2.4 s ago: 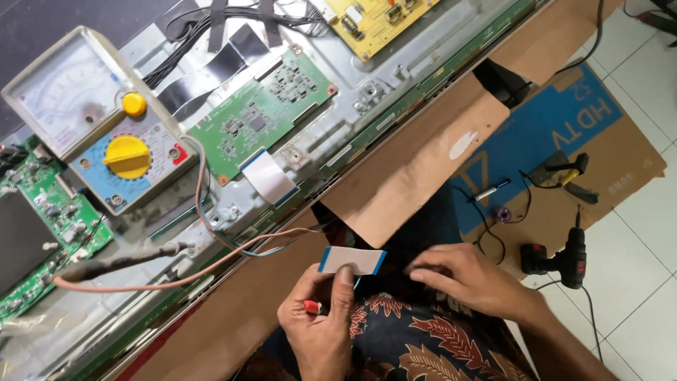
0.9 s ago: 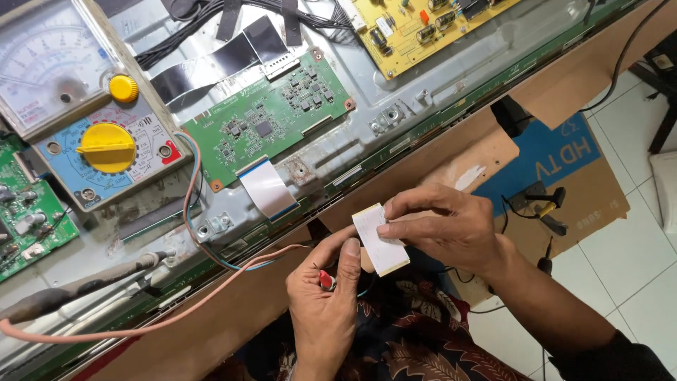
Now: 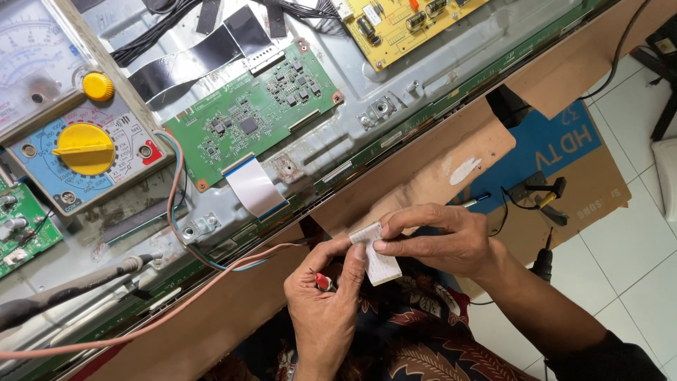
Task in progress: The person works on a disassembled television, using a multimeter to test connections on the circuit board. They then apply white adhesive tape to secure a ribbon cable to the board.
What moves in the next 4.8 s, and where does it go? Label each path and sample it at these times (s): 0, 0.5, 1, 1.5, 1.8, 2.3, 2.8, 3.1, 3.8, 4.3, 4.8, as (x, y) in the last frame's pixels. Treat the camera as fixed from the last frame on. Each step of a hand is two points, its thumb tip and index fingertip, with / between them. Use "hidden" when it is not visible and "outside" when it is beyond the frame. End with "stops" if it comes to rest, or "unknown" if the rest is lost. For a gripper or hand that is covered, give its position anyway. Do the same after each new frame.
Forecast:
white ribbon cable with blue ends: (377, 255) (348, 225) (335, 210) (335, 208) (335, 208) (345, 214) (364, 267) (364, 272) (352, 150) (332, 157) (331, 154)
red multimeter probe: (323, 282) (297, 273) (284, 251) (285, 248) (285, 247) (293, 254) (306, 262) (311, 262) (291, 280) (297, 266) (292, 261)
left hand: (361, 247)/(364, 243) (329, 227)/(332, 232) (315, 207)/(321, 212) (315, 205)/(321, 210) (316, 204)/(321, 209) (327, 213)/(332, 214) (354, 239)/(367, 245) (360, 246)/(372, 251) (316, 231)/(316, 213) (313, 216)/(301, 197) (311, 215)/(303, 196)
right hand: (388, 247)/(380, 244) (381, 216)/(372, 203) (367, 205)/(353, 205) (361, 203)/(350, 193) (361, 203)/(350, 193) (370, 195)/(355, 192) (373, 266)/(343, 239) (375, 273)/(348, 240) (364, 170)/(359, 161) (342, 162)/(345, 158) (341, 161)/(346, 155)

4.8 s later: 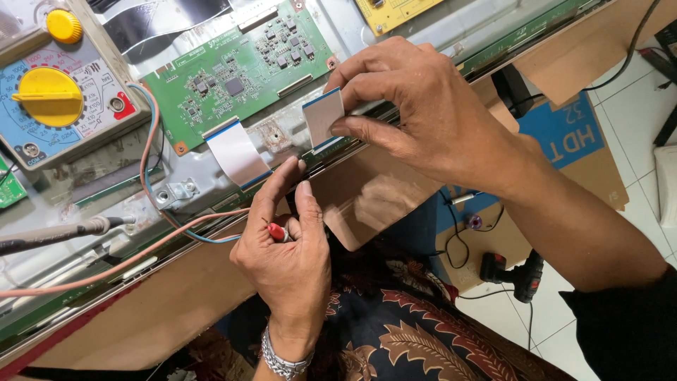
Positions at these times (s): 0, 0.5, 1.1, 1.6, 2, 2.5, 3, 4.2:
red multimeter probe: (277, 232) (277, 230) (278, 230) (278, 229) (278, 226) (277, 225) (275, 221) (277, 217)
left hand: (300, 185)/(292, 164) (300, 184)/(294, 163) (300, 184)/(295, 163) (301, 184)/(295, 163) (301, 182)/(297, 163) (300, 179)/(297, 164) (306, 174)/(295, 162) (310, 170)/(297, 159)
right hand: (336, 128)/(341, 121) (335, 131)/(339, 119) (335, 132)/(339, 120) (332, 132)/(343, 119) (328, 129)/(346, 114) (330, 137)/(351, 119) (330, 138)/(351, 118) (328, 143)/(351, 120)

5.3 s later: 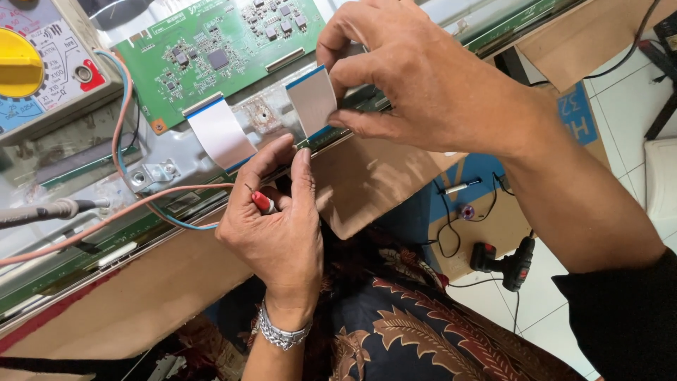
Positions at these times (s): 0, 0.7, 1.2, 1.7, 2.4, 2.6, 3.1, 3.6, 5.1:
red multimeter probe: (262, 201) (260, 200) (269, 206) (277, 211) (274, 204) (275, 203) (276, 200) (276, 199) (281, 198)
left hand: (299, 151)/(287, 141) (297, 152)/(287, 136) (268, 190)/(287, 156) (302, 159)/(290, 147) (296, 151)/(294, 151) (295, 150)/(294, 150) (295, 148)/(295, 151) (294, 148)/(296, 153) (310, 145)/(294, 147)
right hand: (328, 120)/(353, 101) (360, 92)/(355, 72) (323, 251)/(313, 211) (332, 97)/(339, 54) (318, 115)/(330, 73) (320, 122)/(339, 100) (317, 122)/(352, 107) (316, 126)/(354, 111) (324, 119)/(356, 105)

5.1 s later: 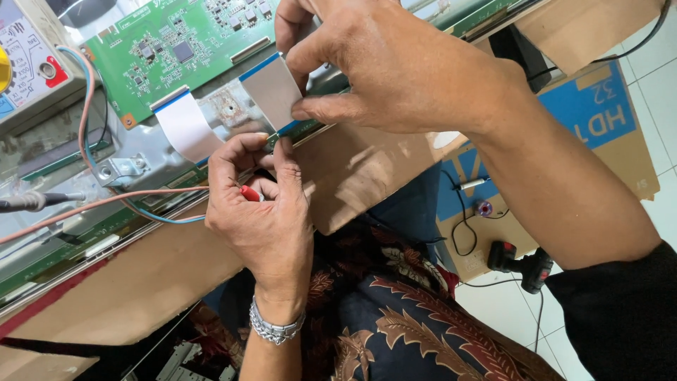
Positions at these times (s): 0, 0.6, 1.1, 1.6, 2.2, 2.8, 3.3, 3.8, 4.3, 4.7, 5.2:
white ribbon cable with blue ends: (272, 93) (275, 96) (273, 93) (269, 87) (267, 87) (272, 87) (270, 85) (271, 82) (271, 82) (271, 82) (269, 73)
red multimeter probe: (250, 193) (249, 192) (250, 191) (249, 191) (248, 193) (250, 191) (247, 189) (276, 239) (286, 267) (242, 268) (181, 196)
left hand: (280, 138)/(263, 141) (267, 138)/(274, 143) (266, 138)/(274, 142) (266, 137)/(275, 141) (285, 137)/(274, 138) (280, 131)/(278, 139) (274, 134)/(280, 138) (290, 182)/(284, 165) (307, 219)/(309, 207) (271, 213)/(275, 198) (225, 136)/(219, 89)
right hand: (292, 111)/(324, 96) (289, 106)/(325, 88) (288, 115)/(296, 102) (291, 111)/(314, 90) (287, 108)/(313, 93) (316, 116)/(322, 103) (309, 106)/(316, 98) unknown

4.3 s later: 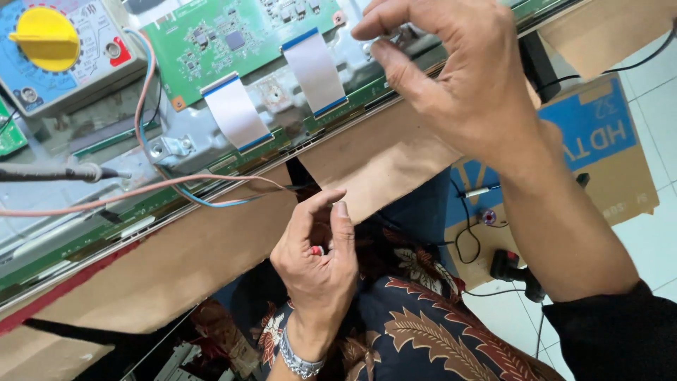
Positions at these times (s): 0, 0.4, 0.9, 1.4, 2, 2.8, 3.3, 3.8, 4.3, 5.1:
red multimeter probe: (316, 251) (279, 247) (235, 169) hidden hidden hidden hidden hidden hidden hidden
left hand: (338, 205)/(340, 194) (308, 195)/(311, 182) (277, 116)/(272, 73) (292, 114)/(287, 65) (291, 116)/(290, 65) (283, 103)/(287, 58) (285, 101)/(287, 57) (282, 97)/(284, 50) (279, 83)/(279, 27) (278, 87)/(287, 39)
right hand: (370, 45)/(366, 31) (338, 82)/(355, 43) (289, 71)/(319, 41) (295, 65)/(317, 35) (296, 71)/(324, 41) (297, 72)/(322, 50) (297, 74)/(322, 50) (296, 75)/(321, 51) (299, 75)/(323, 50) (298, 75)/(332, 43)

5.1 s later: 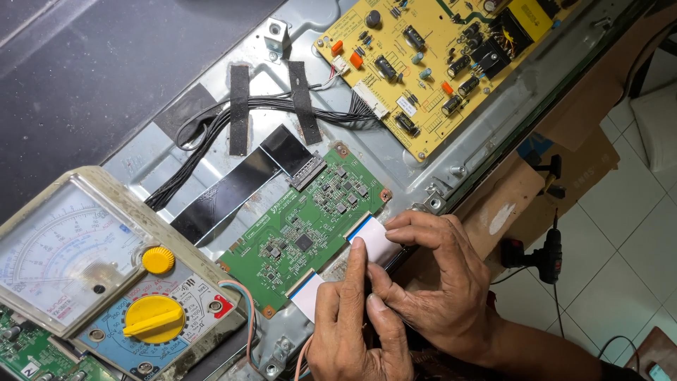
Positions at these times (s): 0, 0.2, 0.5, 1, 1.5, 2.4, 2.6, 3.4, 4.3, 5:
red multimeter probe: hidden hidden hidden hidden hidden (399, 336) (395, 353) (381, 351) (366, 375) hidden
left hand: (368, 295)/(356, 242) (369, 294)/(355, 242) (371, 298)/(354, 243) (377, 313)/(359, 261) (398, 309)/(358, 261) (407, 303)/(352, 261) (398, 311)/(354, 266) (388, 313)/(355, 262) (380, 335)/(346, 282) (371, 339)/(345, 284)
right hand: (370, 263)/(394, 234) (370, 261)/(394, 233) (368, 258)/(389, 237) (373, 266)/(379, 237) (384, 265)/(379, 237) (402, 261)/(395, 237) (395, 266)/(394, 239) (373, 263)/(384, 244) (357, 258)/(373, 240) (354, 252)/(369, 242)

